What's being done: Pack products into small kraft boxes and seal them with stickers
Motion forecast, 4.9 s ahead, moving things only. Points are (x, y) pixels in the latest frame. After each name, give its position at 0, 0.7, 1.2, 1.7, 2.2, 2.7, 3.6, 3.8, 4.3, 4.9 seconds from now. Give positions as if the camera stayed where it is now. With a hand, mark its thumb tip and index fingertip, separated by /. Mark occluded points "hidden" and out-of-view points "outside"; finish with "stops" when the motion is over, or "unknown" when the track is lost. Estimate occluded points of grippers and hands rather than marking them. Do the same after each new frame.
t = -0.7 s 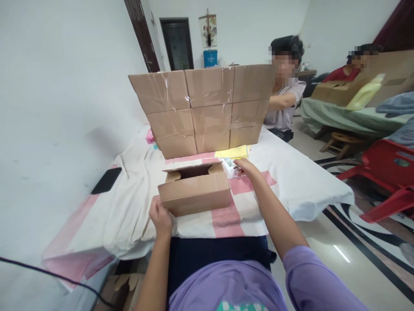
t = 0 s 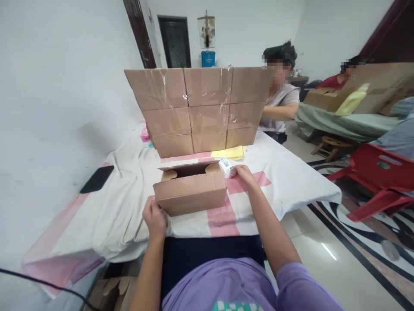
clear tape strip: hidden hidden hidden hidden hidden hidden (229, 173) (226, 176) (212, 178) (198, 182)
right hand: (230, 163)/(231, 169) (236, 171)/(238, 175) (234, 166)/(240, 168) (232, 172)/(238, 168) (231, 173)/(238, 168) (233, 174)/(239, 169) (233, 169)/(242, 172) (233, 173)/(243, 177) (219, 178)/(228, 182) (212, 183)/(216, 182)

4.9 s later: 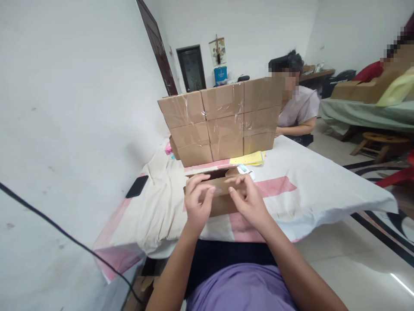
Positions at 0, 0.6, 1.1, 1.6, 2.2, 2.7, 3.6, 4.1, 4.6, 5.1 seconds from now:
clear tape strip: (219, 186) (218, 176) (223, 177) (225, 177) (225, 177) (225, 178) (224, 176) (212, 180) stops
left hand: (210, 186)/(213, 189) (210, 175)/(210, 180) (224, 175)/(224, 178) (224, 176)/(225, 177) (225, 180)/(224, 178) (225, 178)/(221, 164) (221, 172)/(223, 165) (173, 193)/(176, 191) (190, 194)/(192, 192) (187, 195)/(191, 198)
right hand: (232, 186)/(236, 185) (230, 179)/(224, 179) (232, 179)/(225, 178) (232, 180)/(225, 179) (233, 182)/(225, 179) (234, 183)/(228, 181) (234, 183)/(228, 182) (239, 179)/(234, 178) stops

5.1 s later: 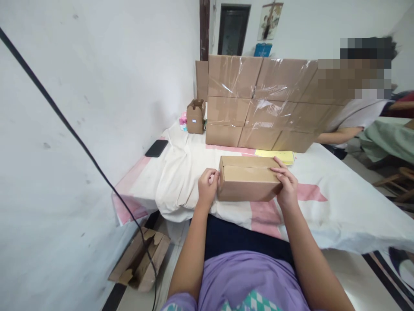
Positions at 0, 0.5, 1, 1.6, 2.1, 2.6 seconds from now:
small kraft box: (248, 179) (240, 171) (246, 166) (231, 169) (236, 169) (235, 168)
small white sticker: (218, 175) (196, 167) (253, 193) (267, 179) (261, 179) (259, 179)
left hand: (218, 172)/(219, 176) (192, 166)/(195, 173) (244, 188)/(241, 192) (212, 164)/(207, 159) (210, 162)/(205, 162) (208, 162)/(204, 160)
right hand: (277, 175)/(271, 171) (263, 171)/(263, 164) (261, 193)/(262, 198) (266, 181)/(264, 184) (263, 192)/(258, 175) (262, 185)/(265, 169)

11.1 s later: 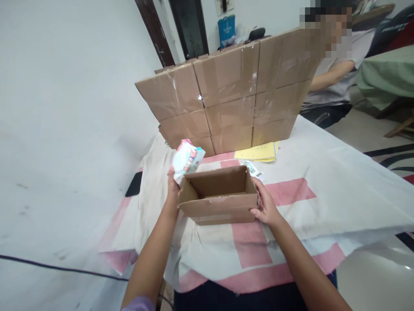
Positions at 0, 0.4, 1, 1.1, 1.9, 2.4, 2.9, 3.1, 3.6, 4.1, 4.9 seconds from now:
small kraft box: (218, 196) (217, 201) (216, 212) (216, 212) (218, 206) (214, 205) (216, 208) (216, 204) (213, 199) (216, 199) (215, 195)
pink wet wipes pack: (188, 161) (160, 164) (205, 154) (216, 157) (208, 188) (209, 191) (221, 198) (221, 196) hidden hidden hidden
left hand: (170, 162)/(182, 159) (144, 165)/(139, 155) (178, 207)/(176, 183) (192, 216)/(194, 200) (197, 213)/(202, 213) (198, 212)/(202, 212) (198, 214)/(197, 215) (195, 210)/(194, 208) (193, 191)/(186, 169) (210, 202)/(207, 185) (211, 211)/(205, 190)
right hand: (250, 211)/(249, 177) (243, 201)/(249, 177) (212, 186)/(203, 134) (213, 185)/(207, 139) (221, 202)/(204, 176) (219, 195)/(208, 186) (207, 199)/(210, 189) (263, 178)/(254, 165) (242, 193)/(246, 168) (244, 193)/(245, 172) (245, 195)/(241, 182)

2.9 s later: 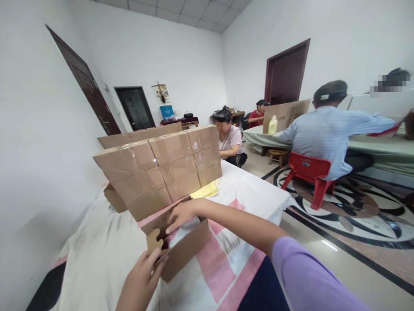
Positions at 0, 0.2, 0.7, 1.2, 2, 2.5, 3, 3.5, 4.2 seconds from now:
small kraft box: (180, 240) (179, 235) (176, 235) (179, 235) (177, 231) (179, 235) (192, 228) (179, 231) (180, 233)
small white sticker: hidden hidden hidden hidden hidden hidden (154, 251) (154, 251) (171, 192)
left hand: (164, 256)/(163, 263) (161, 252)/(159, 255) (155, 239)/(146, 220) (174, 242)/(168, 228) (176, 251)/(167, 232) (177, 257)/(171, 238) (187, 259)/(189, 254) (144, 265)/(142, 259) (169, 192)/(170, 195)
right hand: (171, 234)/(172, 227) (202, 199)/(197, 194) (197, 221)/(196, 201) (199, 219)/(196, 204) (200, 221)/(195, 213) (206, 229)/(202, 217) (202, 217)/(198, 209) (200, 218)/(196, 210) (200, 220)/(198, 212)

